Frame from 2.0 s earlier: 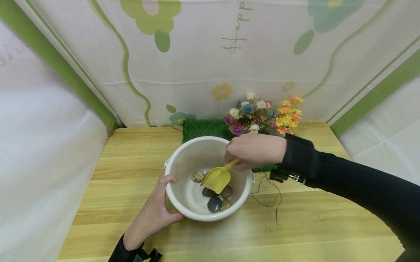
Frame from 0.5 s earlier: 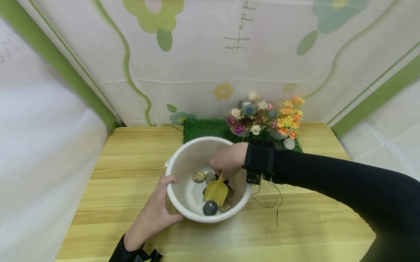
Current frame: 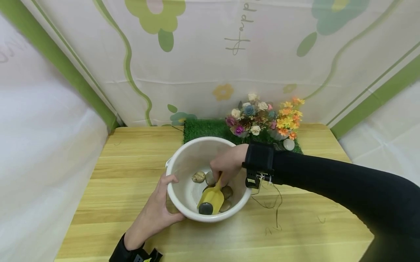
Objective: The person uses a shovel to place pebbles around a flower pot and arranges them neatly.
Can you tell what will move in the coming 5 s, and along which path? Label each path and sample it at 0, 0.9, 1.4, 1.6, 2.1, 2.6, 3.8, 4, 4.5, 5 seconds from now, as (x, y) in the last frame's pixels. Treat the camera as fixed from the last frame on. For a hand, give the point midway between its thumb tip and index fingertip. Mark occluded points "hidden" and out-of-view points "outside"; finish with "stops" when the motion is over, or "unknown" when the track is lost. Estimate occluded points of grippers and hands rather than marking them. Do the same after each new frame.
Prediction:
yellow plastic shovel: (214, 195) (211, 195) (211, 191) (212, 188) (212, 187) (213, 184) (239, 165) (250, 160) (274, 149) (292, 149)
round dark gray pebble: (205, 209) (203, 210) (201, 207) (201, 206) (201, 205) (199, 204) (216, 175) (227, 168) (252, 150) (273, 145)
right hand: (225, 183) (219, 187) (220, 179) (220, 176) (223, 174) (225, 171) (260, 156) (273, 153) (299, 147) (318, 150)

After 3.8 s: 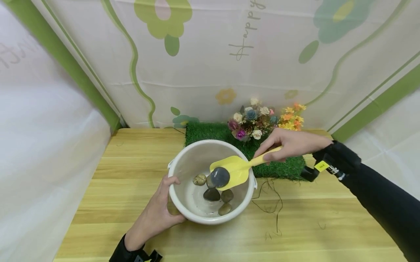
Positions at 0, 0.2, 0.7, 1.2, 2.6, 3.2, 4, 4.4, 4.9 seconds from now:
yellow plastic shovel: (241, 167) (251, 163) (276, 153) (293, 153) (291, 155) (293, 157) (292, 154) (282, 145) (253, 149)
round dark gray pebble: (219, 177) (230, 170) (255, 153) (275, 149) (275, 150) (269, 151) stops
right hand: (262, 159) (275, 156) (300, 151) (318, 155) (309, 161) (311, 161) (317, 160) (307, 150) (278, 147)

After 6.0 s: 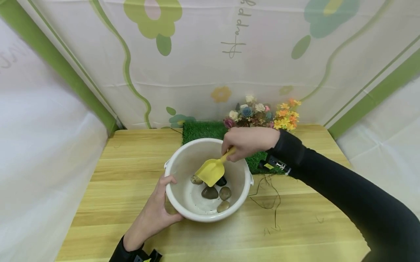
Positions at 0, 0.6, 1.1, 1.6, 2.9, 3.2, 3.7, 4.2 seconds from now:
yellow plastic shovel: (216, 167) (217, 174) (216, 177) (215, 178) (210, 189) (208, 193) (208, 195) (205, 196)
triangular gray-brown pebble: (210, 193) (210, 193) (209, 193) (207, 197) (203, 207) (199, 209) (198, 210) (195, 210)
right hand: (227, 161) (224, 161) (221, 164) (219, 167) (219, 175) (218, 181) (218, 187) (216, 186)

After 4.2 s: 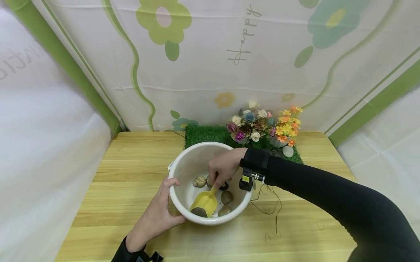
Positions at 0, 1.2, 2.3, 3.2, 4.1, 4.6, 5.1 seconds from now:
yellow plastic shovel: (209, 198) (208, 192) (211, 190) (221, 175) (268, 149) (279, 153) (276, 155)
triangular gray-brown pebble: (199, 213) (197, 209) (196, 206) (201, 189) (246, 150) (261, 150) (259, 151)
right hand: (219, 188) (218, 182) (225, 175) (238, 163) (290, 147) (302, 154) (296, 158)

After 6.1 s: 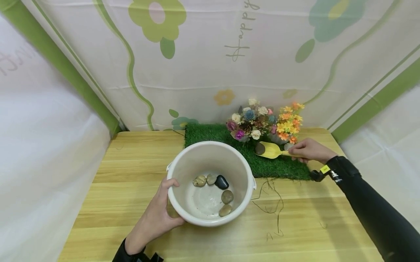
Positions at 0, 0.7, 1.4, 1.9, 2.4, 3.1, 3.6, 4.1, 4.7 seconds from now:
yellow plastic shovel: (276, 151) (283, 151) (284, 149) (259, 151) (234, 164) (217, 172) (214, 174) (211, 176) (210, 178)
right hand: (292, 154) (301, 154) (308, 151) (282, 149) (250, 159) (230, 163) (223, 169) (219, 172) (220, 174)

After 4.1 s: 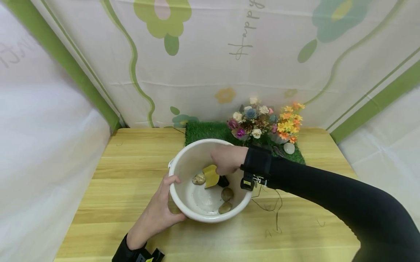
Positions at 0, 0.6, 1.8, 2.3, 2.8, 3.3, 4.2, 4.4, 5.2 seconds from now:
yellow plastic shovel: (213, 174) (212, 175) (209, 181) (204, 186) (203, 187) (204, 185) (211, 179) (218, 176) (261, 145)
mottled tan pebble: (199, 179) (198, 180) (193, 188) (189, 190) (188, 190) (187, 190) (189, 182) (195, 179) (239, 139)
right hand: (220, 170) (222, 172) (221, 178) (216, 184) (215, 185) (217, 184) (229, 173) (235, 169) (285, 145)

